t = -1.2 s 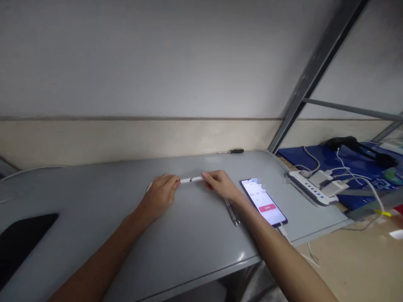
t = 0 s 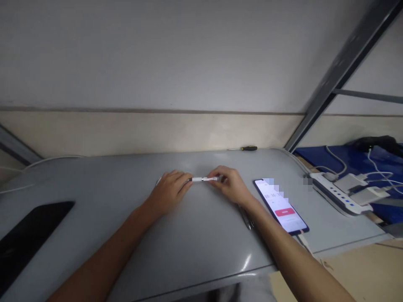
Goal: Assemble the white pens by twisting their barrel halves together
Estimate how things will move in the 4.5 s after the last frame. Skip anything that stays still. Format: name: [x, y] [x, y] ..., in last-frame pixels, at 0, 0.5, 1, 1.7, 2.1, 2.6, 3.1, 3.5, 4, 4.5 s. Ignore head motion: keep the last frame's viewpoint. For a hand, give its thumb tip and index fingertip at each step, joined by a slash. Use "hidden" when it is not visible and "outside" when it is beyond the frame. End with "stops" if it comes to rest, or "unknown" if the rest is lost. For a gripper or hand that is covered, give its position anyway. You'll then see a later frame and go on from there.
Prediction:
left hand: [192, 182]/[192, 183] [187, 180]/[194, 176] [183, 178]/[188, 176] [190, 183]/[191, 186] [189, 184]/[193, 185] [187, 182]/[190, 184] stops
right hand: [210, 180]/[207, 180] [217, 177]/[209, 175] [219, 174]/[212, 173] [211, 180]/[203, 177] [209, 182]/[201, 179] [210, 182]/[209, 184] [209, 181]/[211, 174] [212, 178]/[213, 184] [210, 183]/[208, 176] [209, 180]/[208, 179]

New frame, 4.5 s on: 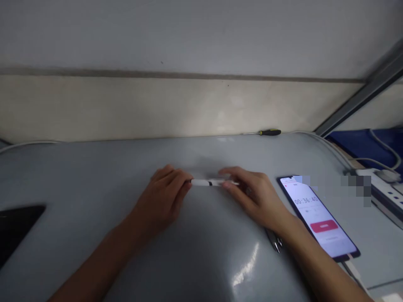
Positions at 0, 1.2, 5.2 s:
white pen with grey grip: [197, 182] [272, 187] [268, 216]
left hand: [189, 184]/[191, 187] [176, 173]/[175, 176] unknown
right hand: [222, 186]/[219, 181] [254, 152]/[247, 148] [248, 182]/[243, 175]

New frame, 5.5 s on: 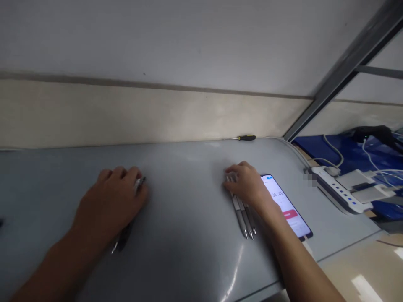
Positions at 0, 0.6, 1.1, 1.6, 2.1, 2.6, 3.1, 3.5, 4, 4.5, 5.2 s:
white pen with grey grip: [237, 208] [238, 223] stops
white pen with grey grip: [125, 220] [126, 216] [130, 217] [136, 202] [176, 205] [180, 184] [178, 189] [177, 186] [177, 182] [179, 184] [179, 185]
right hand: [228, 182]/[225, 172] [218, 178]/[216, 172] [216, 179]/[214, 173] [209, 180]/[206, 176] [192, 194]/[193, 203] [203, 176]/[208, 192] [202, 180]/[204, 198] [201, 185]/[195, 185] [203, 178]/[204, 184] [204, 182]/[203, 179] [205, 181]/[203, 182]

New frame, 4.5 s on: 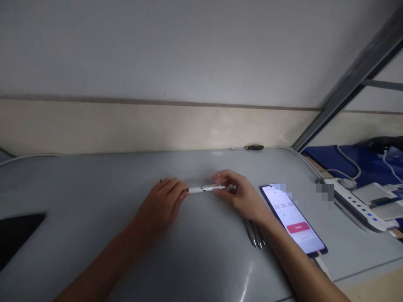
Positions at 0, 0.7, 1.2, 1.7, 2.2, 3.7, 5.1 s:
left hand: [186, 193]/[188, 197] [187, 194]/[189, 198] [189, 195]/[192, 196] [183, 193]/[193, 187] [181, 192]/[190, 188] [186, 195]/[192, 197] [185, 195]/[184, 202]
right hand: [214, 189]/[214, 186] [216, 188]/[213, 189] [216, 195]/[214, 194] [225, 187]/[217, 185] [225, 185]/[217, 184] [213, 190]/[216, 193] [211, 194]/[210, 196]

